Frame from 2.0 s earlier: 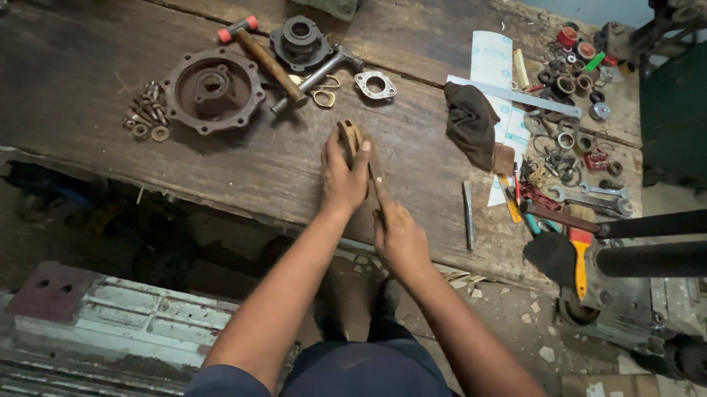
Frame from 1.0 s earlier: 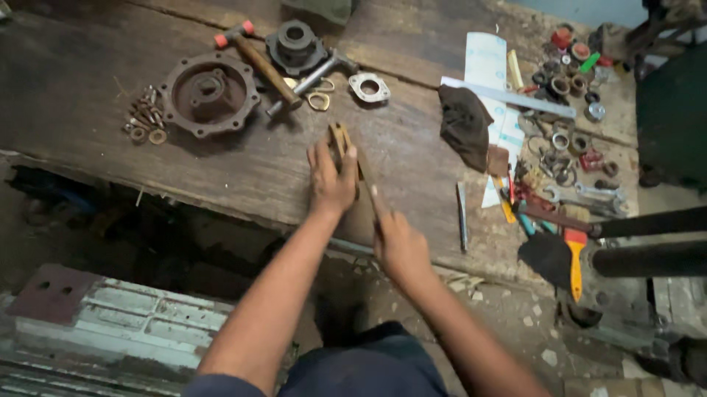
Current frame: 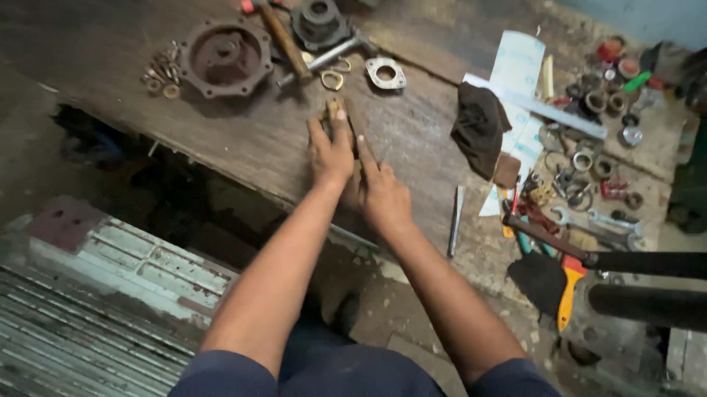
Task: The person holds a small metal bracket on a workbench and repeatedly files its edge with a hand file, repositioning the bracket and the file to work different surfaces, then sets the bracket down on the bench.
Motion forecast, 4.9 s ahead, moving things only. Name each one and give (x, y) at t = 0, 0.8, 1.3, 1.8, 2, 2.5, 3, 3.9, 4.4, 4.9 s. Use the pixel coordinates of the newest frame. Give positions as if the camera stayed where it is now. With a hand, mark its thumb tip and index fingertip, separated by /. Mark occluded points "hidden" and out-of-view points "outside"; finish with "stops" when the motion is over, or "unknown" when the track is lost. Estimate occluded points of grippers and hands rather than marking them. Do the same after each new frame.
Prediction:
round brass impeller (bracket): (338, 126) (338, 126) (349, 129) (345, 134) (346, 133) (352, 128) (356, 144) (356, 157) (358, 155) (354, 144)
flat hand file: (360, 140) (362, 156) (369, 166) (358, 202) (393, 183) (392, 170) (381, 179) (383, 186) (385, 200) (392, 170)
left hand: (342, 115)/(325, 112) (343, 118)/(332, 113) (358, 129)/(339, 115) (348, 129)/(337, 118) (347, 130)/(336, 120) (357, 121)/(335, 115) (372, 154)/(346, 121) (371, 175)/(348, 133) (373, 172)/(350, 133) (361, 154)/(347, 122)
right hand: (365, 186)/(364, 148) (370, 205)/(370, 164) (369, 199)/(369, 155) (364, 208)/(359, 183) (384, 216)/(388, 189) (393, 185)/(395, 177) (387, 190)/(388, 192) (384, 197)/(385, 186) (389, 197)/(390, 187) (398, 179)/(403, 186)

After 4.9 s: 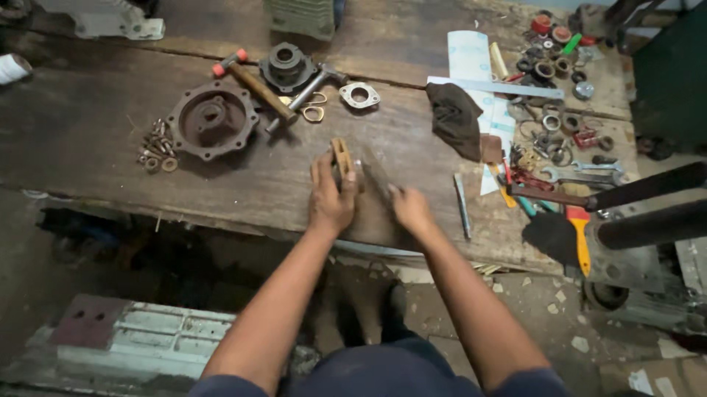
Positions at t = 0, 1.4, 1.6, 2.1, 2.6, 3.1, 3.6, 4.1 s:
round brass impeller (bracket): (344, 165) (342, 153) (342, 152) (337, 152) (337, 155) (337, 158) (348, 155) (340, 155)
flat hand file: (381, 180) (358, 151) (358, 154) (348, 142) (357, 170) (358, 183) (363, 147) (354, 157)
left hand: (353, 172)/(331, 148) (346, 134)/(317, 127) (343, 134)/(326, 129) (338, 132)/(319, 127) (338, 139)/(317, 133) (345, 155)/(320, 139) (364, 159)/(337, 141) (348, 152)/(328, 141)
right hand: (390, 185)/(396, 191) (368, 178)/(363, 144) (364, 179)/(356, 148) (364, 188)/(355, 159) (365, 190)/(352, 159) (361, 194)/(354, 160) (376, 179)/(367, 153) (364, 193)/(356, 160)

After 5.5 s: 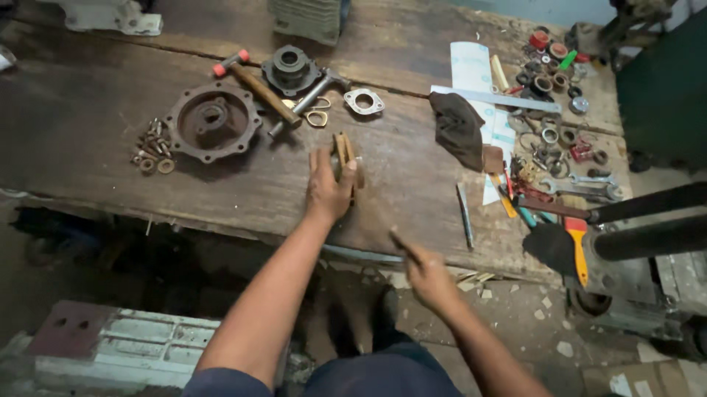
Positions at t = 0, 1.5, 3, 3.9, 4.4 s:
flat hand file: (391, 232) (363, 189) (358, 173) (359, 150) (352, 182)
left hand: (356, 164)/(335, 147) (346, 146)/(329, 138) (345, 153)/(326, 143) (354, 157)/(335, 140) (337, 149)/(325, 139)
right hand: (399, 245)/(388, 222) (365, 209)/(360, 174) (360, 193)/(355, 177) (365, 193)/(361, 176) (362, 214)/(350, 182)

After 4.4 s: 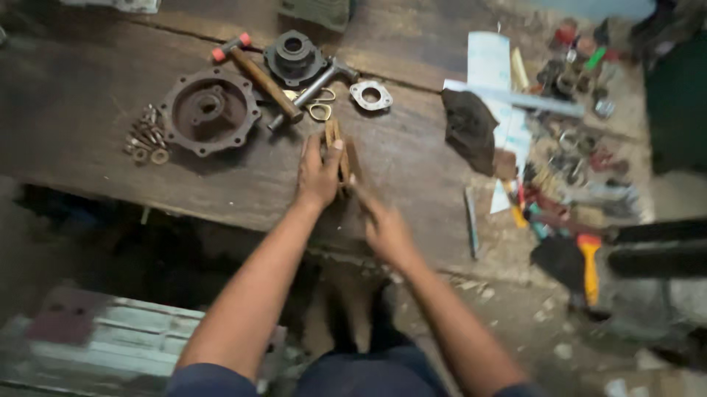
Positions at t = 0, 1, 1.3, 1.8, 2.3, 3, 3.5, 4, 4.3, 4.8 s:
round brass impeller (bracket): (337, 154) (332, 147) (320, 158) (311, 152) (325, 156) (347, 149) (355, 160) (350, 160) (347, 156) (348, 152)
flat hand file: (356, 179) (426, 229) (415, 225) (403, 230) (392, 204) (369, 165) (378, 198) (372, 189) (370, 188) (363, 154)
left hand: (341, 143)/(329, 131) (338, 119)/(320, 116) (328, 141)/(300, 128) (320, 125)/(300, 116) (329, 137)/(310, 131) (357, 148)/(334, 131) (367, 166)/(343, 140) (363, 166)/(340, 144) (357, 155)/(334, 138) (355, 150)/(331, 134)
right hand: (365, 212)/(354, 179) (420, 248)/(431, 203) (413, 244)/(418, 206) (404, 246)/(403, 211) (399, 216)/(392, 219) (376, 198)/(371, 164) (379, 217)/(376, 178) (377, 213)/(372, 177) (373, 213)/(371, 177) (371, 202)/(371, 169)

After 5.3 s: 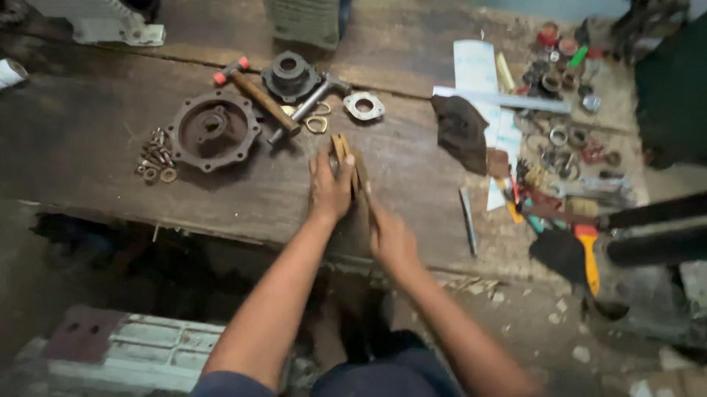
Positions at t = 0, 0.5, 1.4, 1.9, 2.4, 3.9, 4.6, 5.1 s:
round brass impeller (bracket): (344, 161) (346, 165) (333, 170) (328, 165) (329, 162) (341, 169) (348, 181) (348, 182)
flat hand file: (366, 190) (420, 237) (325, 162) (315, 163) (299, 198) (331, 194) (336, 198) (334, 190)
left hand: (352, 158)/(325, 140) (354, 150)/(335, 129) (310, 160)/(310, 153) (316, 185)/(314, 176) (302, 205)/(303, 212) (333, 200)/(323, 198) (337, 206)/(332, 209) (341, 206)/(336, 214)
right hand: (366, 204)/(362, 169) (427, 257)/(429, 229) (324, 165)/(331, 163) (321, 172)/(325, 164) (328, 153)/(333, 130) (342, 157)/(345, 135) (343, 172)/(342, 151) (347, 186)/(341, 165)

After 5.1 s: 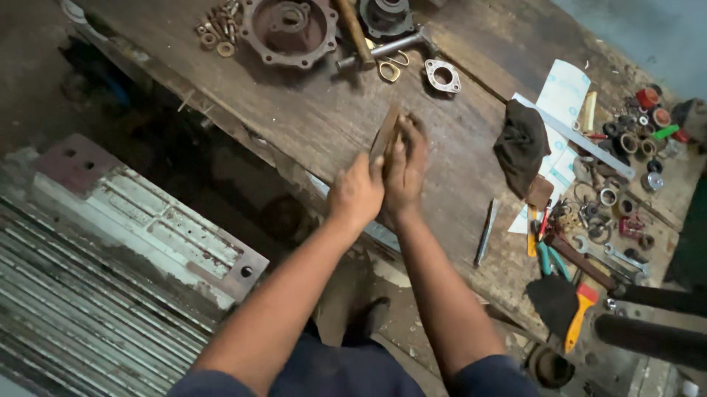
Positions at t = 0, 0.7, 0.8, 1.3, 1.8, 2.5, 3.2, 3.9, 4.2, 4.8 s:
round brass impeller (bracket): (400, 143) (400, 141) (400, 138) (397, 142) (387, 152) (397, 139) (403, 142) (385, 130) (378, 132) (408, 146)
flat hand file: (380, 146) (376, 152) (376, 148) (375, 145) (361, 170) (374, 148) (373, 161) (365, 145) (362, 140) (391, 151)
left hand: (380, 163)/(369, 170) (376, 164)/(366, 168) (375, 166)/(364, 168) (370, 170)/(360, 175) (362, 175)/(351, 179) (371, 165)/(360, 170) (378, 159)/(367, 156) (362, 155)/(354, 163) (358, 162)/(352, 162) (391, 162)/(380, 168)
right hand: (397, 146)/(401, 124) (400, 141)/(404, 122) (399, 143)/(402, 122) (395, 145)/(401, 124) (379, 161)/(389, 137) (390, 141)/(396, 121) (397, 141)/(405, 120) (378, 135)/(386, 114) (373, 138)/(380, 117) (419, 143)/(421, 124)

